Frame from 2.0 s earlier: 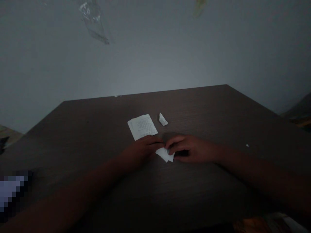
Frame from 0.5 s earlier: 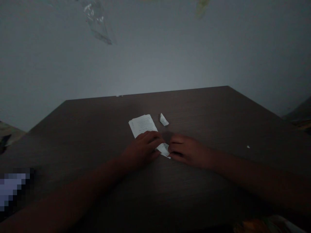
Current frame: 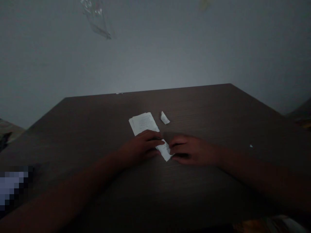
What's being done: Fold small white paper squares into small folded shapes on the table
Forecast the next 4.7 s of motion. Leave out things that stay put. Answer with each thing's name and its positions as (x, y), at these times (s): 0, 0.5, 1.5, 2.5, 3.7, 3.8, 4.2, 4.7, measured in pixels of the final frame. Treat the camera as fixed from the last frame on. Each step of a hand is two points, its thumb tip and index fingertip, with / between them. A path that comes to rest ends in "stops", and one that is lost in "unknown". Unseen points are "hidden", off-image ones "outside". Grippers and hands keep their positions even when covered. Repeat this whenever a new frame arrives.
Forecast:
left hand: (158, 152)/(165, 145) (158, 154)/(164, 151) (160, 152)/(159, 149) (159, 154)/(158, 152) (161, 155)/(165, 151) (160, 154)/(165, 151) (161, 155)/(166, 150) (164, 158)/(165, 152)
right hand: (172, 159)/(168, 158) (171, 159)/(167, 160) (171, 160)/(167, 161) (170, 159)/(166, 159) (171, 151)/(167, 145) (172, 155)/(166, 145) (168, 141)/(169, 143) (171, 150)/(168, 142)

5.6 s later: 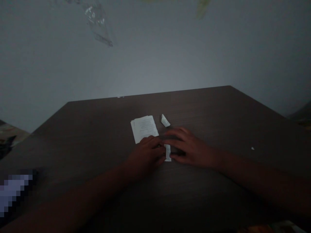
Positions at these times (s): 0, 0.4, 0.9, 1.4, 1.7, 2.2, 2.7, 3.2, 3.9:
left hand: (162, 155)/(164, 156) (163, 158)/(170, 156) (168, 160)/(168, 154) (166, 160)/(166, 151) (166, 159)/(166, 152) stops
right hand: (171, 155)/(161, 143) (175, 155)/(169, 156) (175, 157)/(173, 161) (171, 153)/(170, 153) (173, 153)/(174, 154) (169, 149)/(174, 151) (168, 148)/(175, 149) stops

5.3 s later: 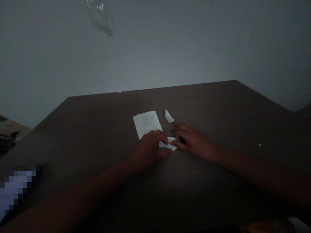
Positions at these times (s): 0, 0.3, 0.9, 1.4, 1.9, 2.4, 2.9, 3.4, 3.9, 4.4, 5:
left hand: (169, 149)/(167, 147) (170, 147)/(166, 146) (167, 151)/(166, 146) (169, 151)/(167, 147) (169, 150)/(171, 146) (168, 153)/(172, 146) (159, 155)/(169, 150) (158, 147)/(168, 149) (166, 145)/(165, 149) stops
right hand: (171, 143)/(177, 144) (170, 144)/(178, 144) (170, 144)/(177, 144) (170, 143)/(177, 144) (172, 147)/(175, 140) (183, 138)/(180, 133) (183, 154)/(174, 156) (181, 155)/(172, 155) (182, 156)/(171, 157) (183, 155)/(171, 156) (181, 157)/(173, 158)

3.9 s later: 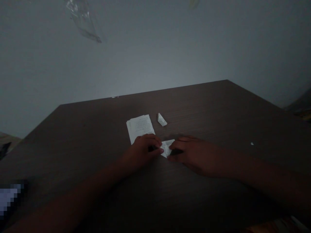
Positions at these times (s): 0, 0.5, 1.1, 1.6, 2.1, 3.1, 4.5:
small white printed paper: (166, 148) (166, 147) (167, 147) (167, 147) (166, 147) (164, 149) (167, 159)
left hand: (161, 149)/(160, 153) (161, 149)/(163, 150) (162, 149)/(162, 148) (162, 149)/(161, 149) (160, 150)/(162, 150) (151, 147)/(163, 148) (156, 168)/(166, 160)

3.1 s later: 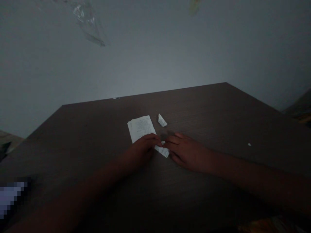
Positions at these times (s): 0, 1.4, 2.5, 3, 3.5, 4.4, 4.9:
small white printed paper: (163, 150) (166, 159) (165, 158) (164, 158) (165, 158) (169, 159) (167, 154)
left hand: (151, 148)/(163, 148) (156, 168)/(165, 160) (152, 166)/(161, 161) (152, 167)/(161, 161) (154, 167)/(163, 160) (165, 158)/(168, 160) (163, 156)/(162, 159)
right hand: (169, 154)/(161, 150) (175, 165)/(171, 163) (177, 164)/(171, 163) (176, 161)/(172, 164) (176, 160)/(173, 163) (172, 157)/(170, 161) (169, 152)/(169, 155)

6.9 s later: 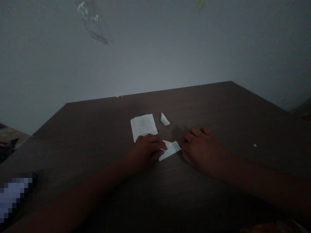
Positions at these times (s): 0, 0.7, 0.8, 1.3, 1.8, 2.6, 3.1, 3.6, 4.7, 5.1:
small white printed paper: (169, 150) (169, 151) (170, 150) (171, 151) (182, 129) (175, 159) (173, 159) (170, 157) (172, 152) (172, 151)
left hand: (159, 151)/(166, 152) (158, 160)/(167, 150) (159, 159)/(167, 152) (160, 158)/(166, 154) (157, 148)/(164, 140) (166, 167)/(171, 156) (163, 162)/(164, 160) (163, 163)/(164, 161) unknown
right hand: (180, 152)/(181, 151) (176, 151)/(173, 149) (176, 148)/(173, 146) (178, 146)/(178, 142) (184, 137)/(179, 141) (173, 152)/(172, 148) (181, 166)/(174, 163) (179, 161)/(172, 161) (180, 153)/(179, 156) (182, 151)/(181, 158)

